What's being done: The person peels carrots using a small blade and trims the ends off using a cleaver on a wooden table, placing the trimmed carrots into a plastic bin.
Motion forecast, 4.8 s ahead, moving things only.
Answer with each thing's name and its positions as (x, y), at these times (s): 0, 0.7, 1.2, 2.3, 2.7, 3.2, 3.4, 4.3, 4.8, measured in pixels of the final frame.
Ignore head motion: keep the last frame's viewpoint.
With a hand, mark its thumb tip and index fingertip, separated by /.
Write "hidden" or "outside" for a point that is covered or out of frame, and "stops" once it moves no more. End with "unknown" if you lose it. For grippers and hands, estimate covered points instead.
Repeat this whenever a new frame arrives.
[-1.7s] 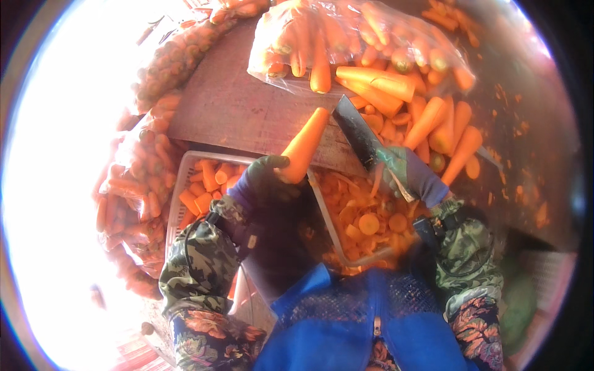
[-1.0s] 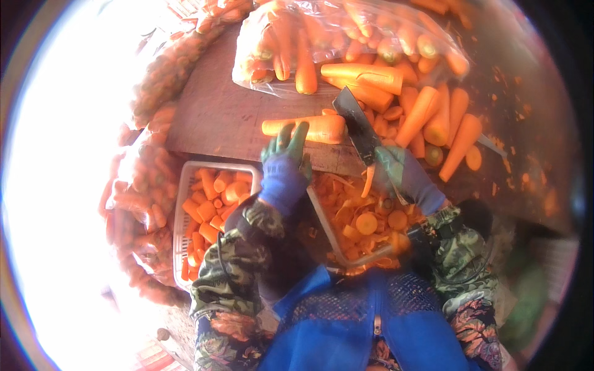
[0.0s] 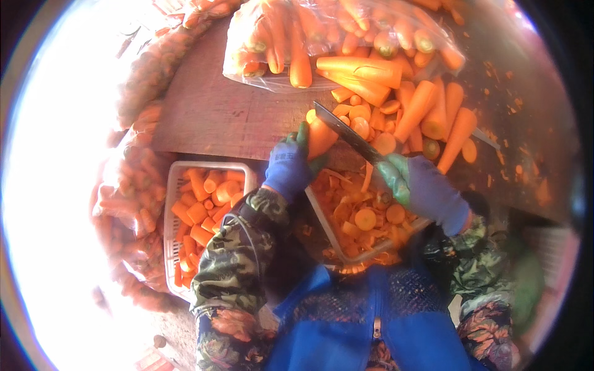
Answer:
cleaver with dark broad blade: (349, 135) (405, 95) (427, 91) (320, 138) (342, 187) (348, 148) (333, 148) (345, 128) (326, 164)
large thick carrot: (318, 141) (328, 126) (359, 108) stops
medium tapered carrot: (300, 59) (300, 59) (299, 59) (291, 153) (290, 156) (316, 143) (320, 146) (287, 160) (313, 181)
left hand: (324, 159)/(304, 124) (340, 103)/(327, 99) (315, 76)/(292, 78) (281, 175)/(274, 154) (283, 142)/(246, 128) (321, 158)/(306, 137) (322, 159)/(307, 137) (298, 169)/(276, 149) (297, 170)/(321, 174)
right hand: (386, 168)/(392, 172) (403, 137)/(393, 152) (419, 153)/(410, 162) (353, 148)/(363, 157) (381, 192)/(387, 202) (382, 173)/(389, 177) (379, 169)/(387, 177) (368, 150)/(365, 161) (360, 186)/(362, 184)

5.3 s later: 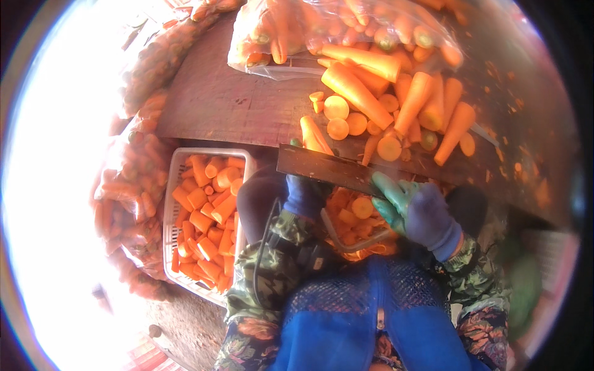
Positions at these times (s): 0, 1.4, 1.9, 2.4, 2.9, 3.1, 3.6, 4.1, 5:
cleaver with dark broad blade: (329, 171) (455, 87) (512, 157) (511, 145) stops
slim metal peeler blade: (486, 134) (486, 134) (486, 134) (486, 134) (463, 129) (421, 168) (417, 130) (428, 115) (437, 124)
medium tapered carrot: (316, 145) (302, 138) (360, 138) (406, 155) (397, 139) (414, 141) (393, 117) (408, 108) (396, 143)
left hand: (292, 150)/(318, 152) (283, 134)/(312, 132) (342, 132)/(364, 138) (396, 145)/(405, 146) (396, 137)/(399, 134) (414, 151)/(413, 139) (386, 113)/(398, 116) (412, 115)/(405, 102) (383, 126)/(402, 133)
right hand: (378, 203)/(382, 179) (440, 134)/(429, 134) (497, 172)/(501, 169) (483, 150)/(484, 145) (456, 142)/(453, 135) (428, 170)/(426, 164) (459, 146)/(441, 125) (440, 106)/(425, 106) (427, 127)/(417, 123)

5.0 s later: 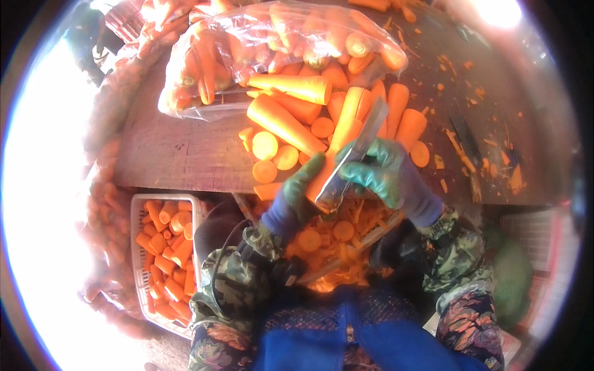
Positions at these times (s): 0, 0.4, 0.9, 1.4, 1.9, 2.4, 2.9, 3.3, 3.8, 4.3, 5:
slim metal peeler blade: (354, 154) (362, 149) (347, 166) (340, 165) (349, 155) (362, 143) (360, 150) (375, 135) (402, 110) (430, 97) (407, 110)
medium tapered carrot: (332, 169) (331, 159) (332, 165) (323, 182) (328, 178) (336, 173) (335, 172) (332, 174) (325, 171) (324, 181) (373, 158)
left hand: (315, 154)/(339, 157) (319, 154)/(341, 159) (316, 161)/(343, 167) (310, 160)/(336, 165) (312, 161)/(342, 170) (318, 160)/(349, 170) (315, 155)/(349, 170) (319, 160)/(352, 174) (305, 162)/(343, 175) (305, 175)/(347, 187) (360, 200)/(351, 157)
right hand: (359, 150)/(349, 146) (354, 159)/(348, 157) (341, 177)/(332, 173) (340, 162)/(334, 163) (343, 165)/(341, 159) (354, 156)/(348, 151) (352, 160)/(348, 152) (369, 145)/(361, 138) (400, 112)/(392, 108) (424, 94)/(416, 92) (413, 107)/(401, 103)

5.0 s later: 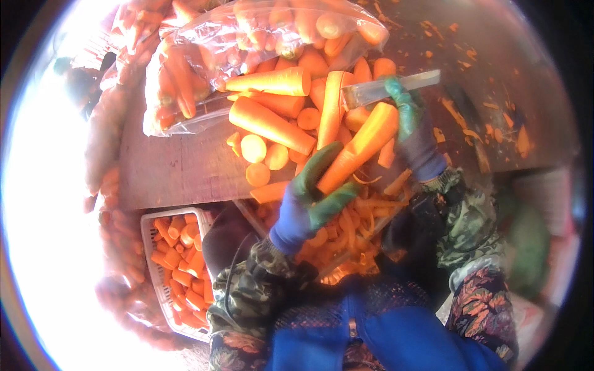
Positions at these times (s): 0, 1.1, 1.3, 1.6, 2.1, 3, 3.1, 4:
slim metal peeler blade: (390, 88) (402, 78) (379, 112) (365, 121) (386, 93) (347, 138) (382, 100) (354, 106)
medium tapered carrot: (360, 147) (349, 161) (341, 168) (331, 178) (348, 179) (296, 200) (308, 198) (173, 253)
left hand: (351, 194)/(336, 149) (356, 189)/(345, 164) (350, 192)/(341, 166) (338, 192)/(338, 185) (335, 190)/(342, 223) (295, 207)/(321, 202) (304, 206)/(335, 198) (214, 161)/(212, 153)
right hand: (395, 84)/(382, 81) (404, 81)/(394, 71) (370, 126)/(366, 115) (362, 123)/(357, 120) (383, 96)/(374, 89) (339, 144)/(332, 136) (373, 106)/(368, 103) (345, 109)/(342, 109)

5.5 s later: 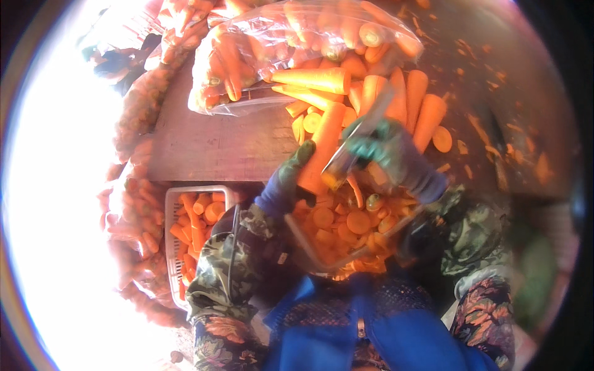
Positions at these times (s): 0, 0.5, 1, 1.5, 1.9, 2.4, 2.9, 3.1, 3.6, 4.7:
slim metal peeler blade: (359, 136) (371, 141) (377, 140) (369, 143) (409, 84) (417, 78) (420, 81) (372, 152) stops
large thick carrot: (321, 150) (337, 144) (332, 143) (332, 142) (340, 152) (345, 147) (347, 146) (344, 151) (346, 154) (345, 161)
left hand: (307, 150)/(324, 157) (319, 135)/(355, 140) (321, 147)/(345, 145) (328, 133)/(358, 133) (327, 149)/(358, 154) (330, 146)/(364, 154) (331, 145)/(366, 154) (333, 144)/(367, 152) (328, 151)/(365, 163) (324, 149)/(360, 161)
right hand: (354, 142)/(347, 140) (365, 158)/(360, 144) (382, 142)/(375, 135) (372, 144)/(365, 135) (405, 90)/(400, 86) (412, 96)/(402, 84) (418, 103)/(410, 90) (370, 165)/(359, 155) (370, 170)/(362, 159) (368, 159)/(360, 153)

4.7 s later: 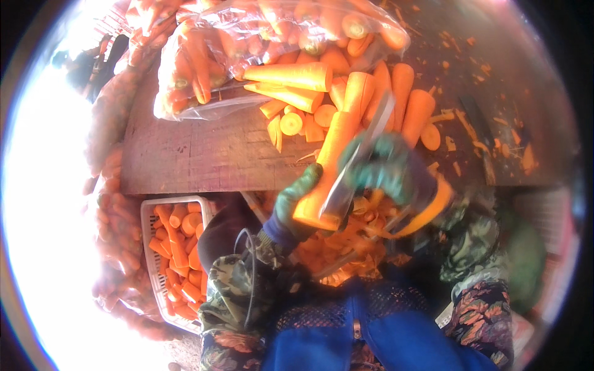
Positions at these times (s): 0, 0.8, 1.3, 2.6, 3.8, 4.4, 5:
slim metal peeler blade: (359, 158) (433, 76) (412, 90) (429, 87) (451, 83) (434, 85) (419, 89)
large thick carrot: (329, 172) (343, 170) (355, 186) (344, 187) (346, 175) (344, 176) (206, 207)
left hand: (303, 156)/(343, 166) (312, 161)/(356, 174) (328, 166)/(367, 195) (364, 199)/(361, 191) (358, 200)/(347, 169) (332, 197)/(322, 158) (212, 230)/(184, 204)
right hand: (354, 167)/(345, 161) (414, 89)/(416, 79) (411, 96)/(407, 84) (410, 100)/(406, 94) (433, 90)/(430, 83) (413, 93)/(410, 91) (409, 89)/(404, 85)

